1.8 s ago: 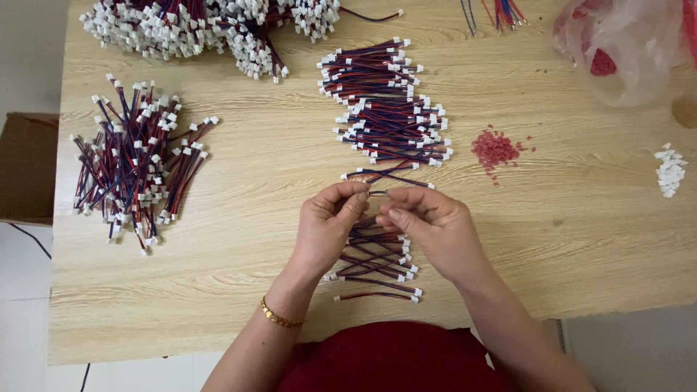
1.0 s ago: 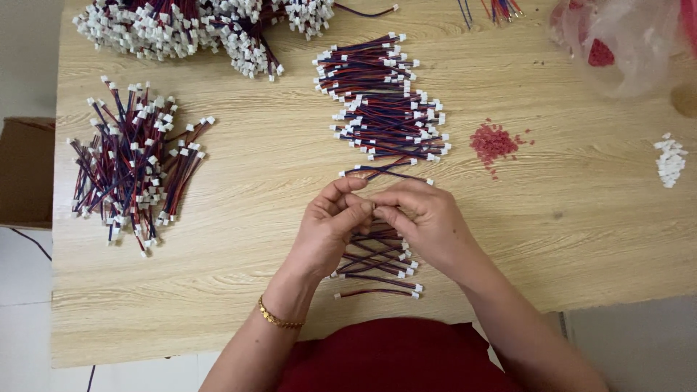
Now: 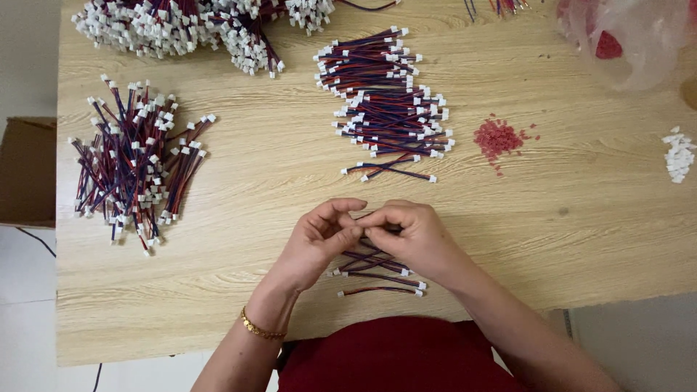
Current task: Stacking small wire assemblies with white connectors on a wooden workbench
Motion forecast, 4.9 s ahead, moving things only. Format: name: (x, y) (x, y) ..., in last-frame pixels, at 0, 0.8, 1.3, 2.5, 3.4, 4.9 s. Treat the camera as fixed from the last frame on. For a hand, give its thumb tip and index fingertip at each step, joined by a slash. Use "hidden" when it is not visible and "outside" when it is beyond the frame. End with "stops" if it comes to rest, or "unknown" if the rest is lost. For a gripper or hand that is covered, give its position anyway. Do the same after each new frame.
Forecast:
red and blue wire with white connectors: (380, 164) (383, 170) (386, 185) (370, 201) (362, 213) hidden
red and blue wire with white connectors: (396, 171) (396, 171) (396, 171) (396, 171) (396, 171) (379, 173)
left hand: (362, 231)/(362, 206) (345, 176)/(345, 167) (344, 184)/(342, 175) (364, 197)/(361, 178) (356, 207)/(356, 185) (341, 184)/(341, 173)
right hand: (367, 230)/(361, 224) (505, 186)/(511, 175) (504, 175)/(508, 175) (371, 201)/(371, 192) (365, 215)/(362, 208) (498, 175)/(503, 174)

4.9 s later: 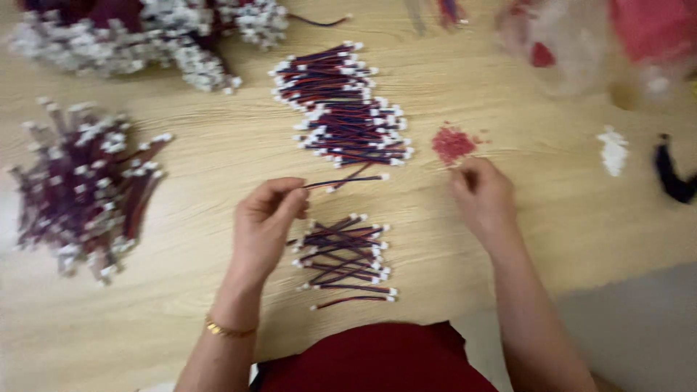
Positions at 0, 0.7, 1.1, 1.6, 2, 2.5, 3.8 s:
red and blue wire with white connectors: (342, 181) (331, 194) (331, 200) (333, 210) (328, 217) (323, 222) hidden
red and blue wire with white connectors: (351, 175) (351, 175) (351, 175) (351, 175) (351, 175) (351, 175) (333, 161)
left hand: (304, 194)/(304, 183) (316, 197)/(319, 188) (324, 200)/(314, 179) (329, 213)/(323, 186) (325, 215)/(321, 189) (324, 226)/(322, 197) (311, 168)/(313, 163)
right hand: (456, 176)/(461, 175) (340, 202)/(337, 195) (335, 199)/(329, 193) (333, 214)/(330, 206) (326, 220)/(326, 215) (328, 224)/(321, 219) (452, 168)/(461, 168)

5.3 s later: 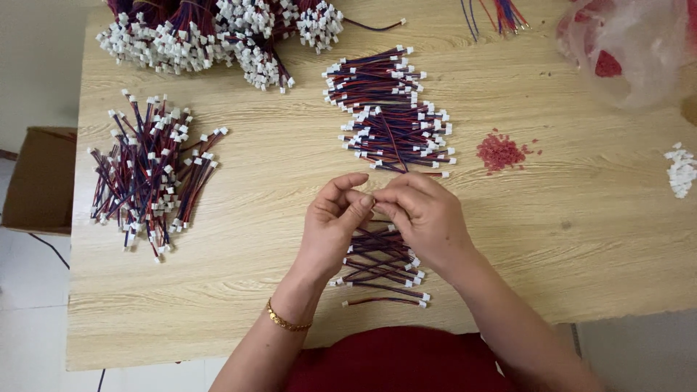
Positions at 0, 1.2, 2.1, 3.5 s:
red and blue wire with white connectors: (374, 204) (390, 211) (375, 225) (375, 225)
red and blue wire with white connectors: (394, 170) (394, 170) (404, 169) (375, 192)
left hand: (368, 197)/(364, 179) (340, 160)/(345, 150) (408, 177)/(391, 173) (357, 187)/(357, 178)
right hand: (378, 201)/(375, 198) (365, 214)/(360, 208) (504, 187)/(504, 178) (388, 208)/(391, 192)

